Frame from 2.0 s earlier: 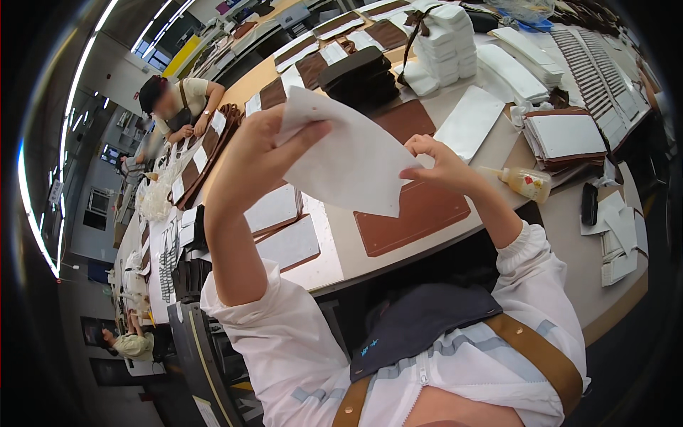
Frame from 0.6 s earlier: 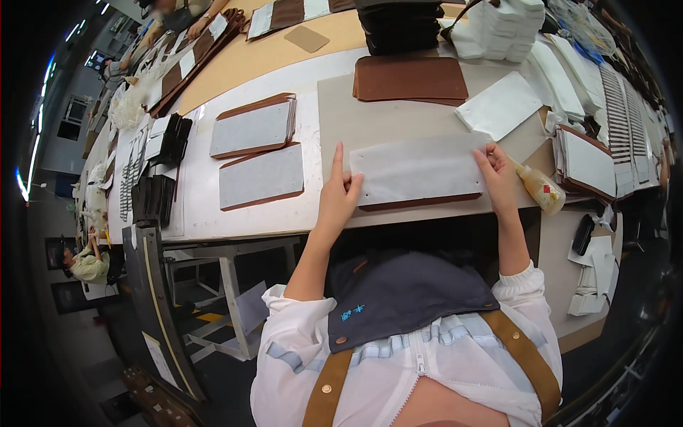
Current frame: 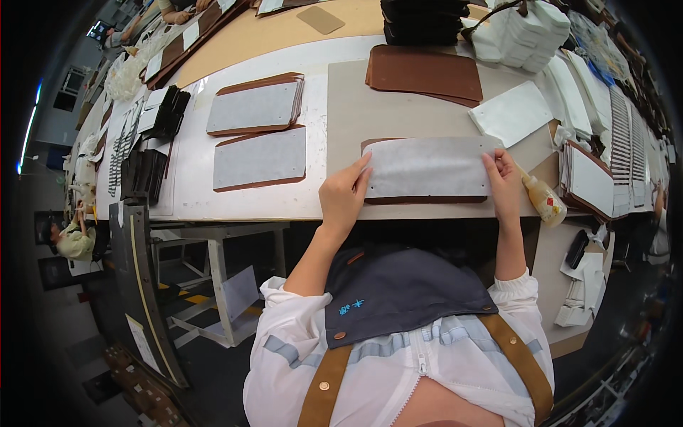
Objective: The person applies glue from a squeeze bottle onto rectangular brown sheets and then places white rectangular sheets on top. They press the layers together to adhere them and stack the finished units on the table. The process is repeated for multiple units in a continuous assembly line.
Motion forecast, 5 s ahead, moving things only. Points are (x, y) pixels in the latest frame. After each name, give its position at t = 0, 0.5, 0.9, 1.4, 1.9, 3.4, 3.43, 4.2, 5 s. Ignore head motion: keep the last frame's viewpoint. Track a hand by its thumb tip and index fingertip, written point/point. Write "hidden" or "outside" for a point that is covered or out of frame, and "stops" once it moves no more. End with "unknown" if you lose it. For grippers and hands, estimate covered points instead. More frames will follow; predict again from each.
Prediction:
white rectangular lining sheet: (429, 167) (417, 144) (427, 166) (428, 169) (429, 170) (420, 171) stops
left hand: (368, 170)/(368, 153) (351, 149)/(353, 135) (367, 169)/(367, 156) (370, 173)/(367, 161) (372, 174)/(369, 162) (367, 176)/(364, 161) (367, 176)/(364, 161) (368, 175)/(363, 162) (463, 187)/(463, 153)
right hand: (487, 156)/(483, 154) (481, 140)/(477, 139) (483, 153)/(480, 152) (486, 156)/(483, 155) (485, 158)/(482, 157) (475, 167)/(477, 158) (475, 167)/(477, 159) (480, 167)/(482, 154) (478, 169)/(477, 153)

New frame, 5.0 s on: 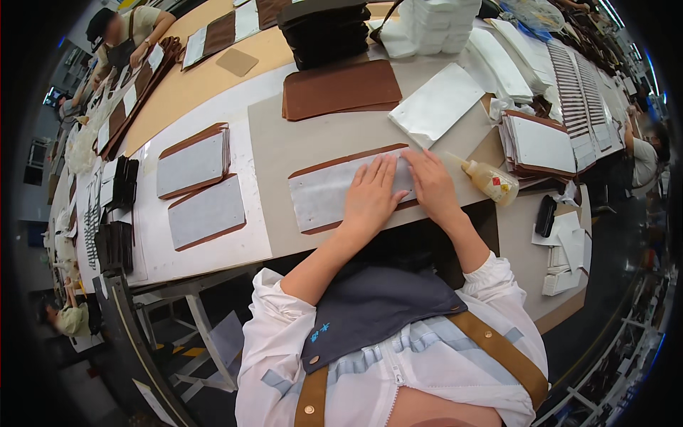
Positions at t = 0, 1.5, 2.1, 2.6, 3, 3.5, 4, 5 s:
left hand: (401, 191)/(392, 158) (409, 209)/(394, 168) (414, 220)/(399, 175) (377, 206)/(368, 170) (373, 207)/(348, 173) (362, 190)/(356, 160) (275, 219)/(273, 197) (307, 241)/(309, 222)
right hand: (412, 170)/(406, 154) (428, 191)/(423, 176) (423, 203)/(416, 187) (383, 210)/(394, 157) (387, 204)/(404, 152) (379, 181)/(375, 147) (355, 204)/(341, 178) (338, 225)/(322, 214)

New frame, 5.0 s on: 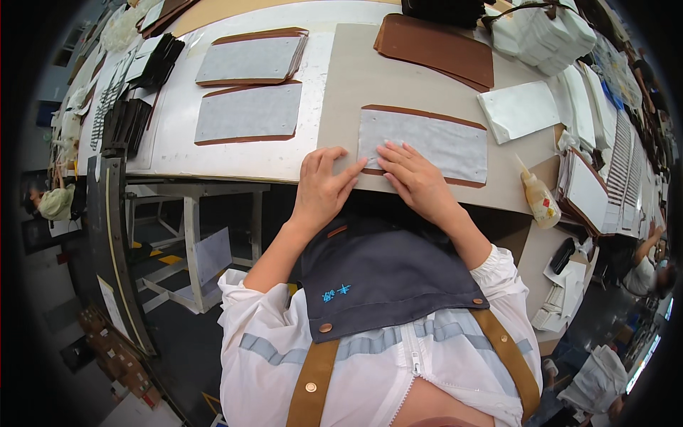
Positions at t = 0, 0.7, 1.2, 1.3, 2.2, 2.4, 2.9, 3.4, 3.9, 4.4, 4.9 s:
white rectangular lining sheet: (423, 145) (424, 145) (425, 145) (425, 146) (422, 146) (423, 146) (427, 147) (426, 147) (412, 132) (243, 52) (247, 56)
brown rectangular sheet: (423, 145) (423, 145) (423, 145) (423, 145) (423, 145) (423, 145) (423, 145) (427, 147) (412, 132) (243, 52) (247, 56)
left hand: (351, 179)/(363, 161) (341, 180)/(364, 164) (390, 195)/(391, 146) (387, 198)/(387, 146) (392, 180)/(384, 130) (392, 174)/(375, 125) (352, 129)/(340, 112) (367, 127)/(347, 103) (352, 114)/(342, 119) (198, 37)/(194, 44) (309, 63)/(285, 42)
right hand: (391, 175)/(380, 158) (394, 182)/(385, 164) (416, 197)/(433, 149) (415, 205)/(433, 154) (448, 179)/(476, 137) (458, 169)/(492, 133) (499, 169)/(508, 148) (506, 174)/(513, 151) (495, 171)/(502, 148) (492, 172)/(497, 150) (491, 173)/(495, 153)

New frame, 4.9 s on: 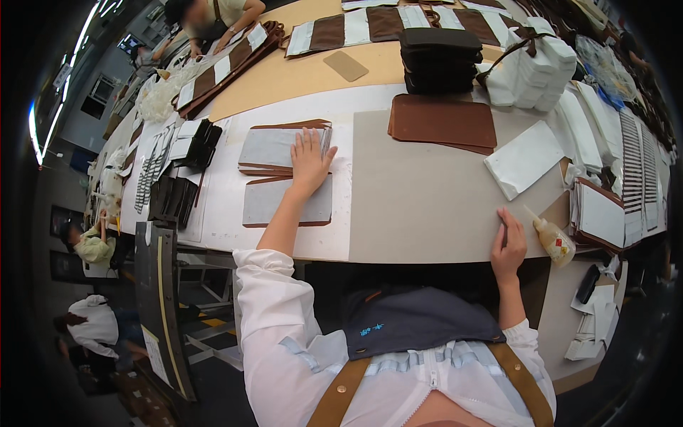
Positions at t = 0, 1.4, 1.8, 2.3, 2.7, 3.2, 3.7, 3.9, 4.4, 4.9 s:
brown rectangular sheet: (443, 120) (442, 149) (435, 201) (443, 209) (441, 210) (439, 211) stops
glue squeeze bottle: (554, 241) (554, 241) (551, 241) (566, 236) (541, 227) (532, 213) (532, 214) (532, 215) (531, 216) (514, 215)
left hand: (335, 149)/(312, 130) (411, 171)/(413, 169) (402, 234)/(414, 226) (405, 240)/(423, 234) (411, 262)/(424, 232) (416, 265)/(426, 228) (352, 220)/(349, 223) (350, 222)/(348, 228) stops
right hand: (505, 227)/(506, 208) (533, 234)/(538, 220) (555, 245)/(577, 235) (570, 243)/(589, 236) (552, 228)/(565, 221) (535, 211)/(554, 205) (535, 211)/(553, 207) (535, 211)/(552, 207) (534, 212)/(552, 208) (514, 213)/(536, 206)

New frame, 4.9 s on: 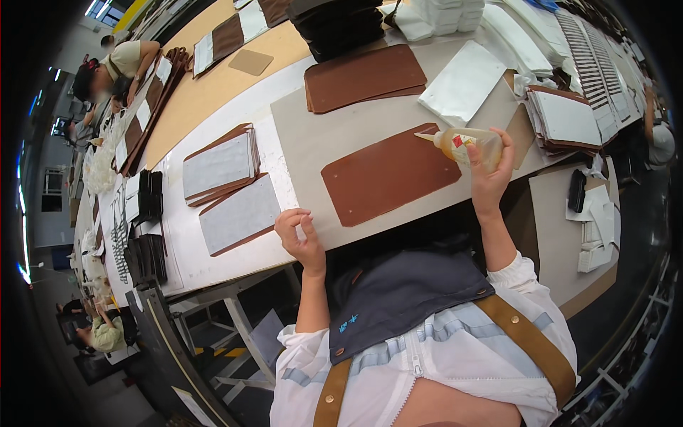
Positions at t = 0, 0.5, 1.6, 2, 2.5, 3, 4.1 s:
glue squeeze bottle: (468, 146) (421, 159) (352, 140) (356, 156) (430, 129) (499, 100) (497, 123)
right hand: (468, 144)/(491, 129) (416, 161)/(442, 135) (350, 145)/(354, 108) (355, 159)/(355, 123) (464, 103)/(427, 95) (514, 91)/(511, 74) (500, 118)/(502, 94)

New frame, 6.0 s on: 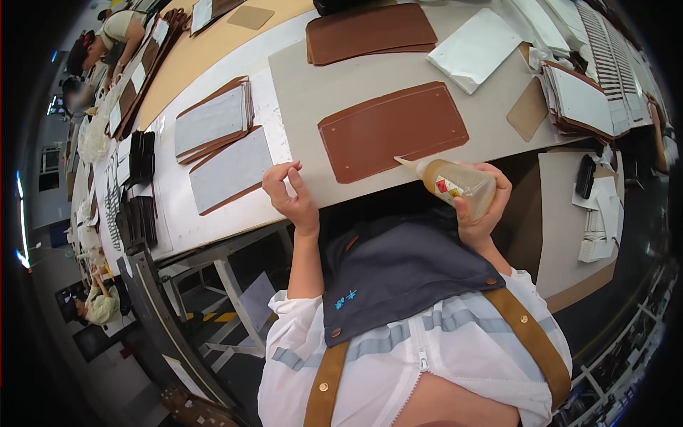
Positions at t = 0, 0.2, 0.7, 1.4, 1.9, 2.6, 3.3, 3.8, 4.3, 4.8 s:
glue squeeze bottle: (456, 185) (429, 187) (409, 168) (536, 125) (537, 128) stops
white rectangular lining sheet: (475, 49) (475, 49) (475, 49) (475, 49) (490, 34) (468, 44) (479, 43) (488, 35) outside (457, 4)
left hand: (291, 169)/(294, 166) (291, 170)/(294, 166) (289, 172)/(292, 169) (286, 173)/(289, 169) (287, 171)/(291, 167) (289, 172)/(292, 169) (388, 108)/(393, 92) (431, 68)/(448, 53) outside outside
right hand: (451, 198)/(485, 171) (423, 204)/(456, 173) (450, 179)/(440, 139) (526, 102)/(537, 90) (464, 58)/(468, 51) (488, 30)/(491, 25) (458, 55)/(461, 55) (503, 12)/(494, 13) unknown

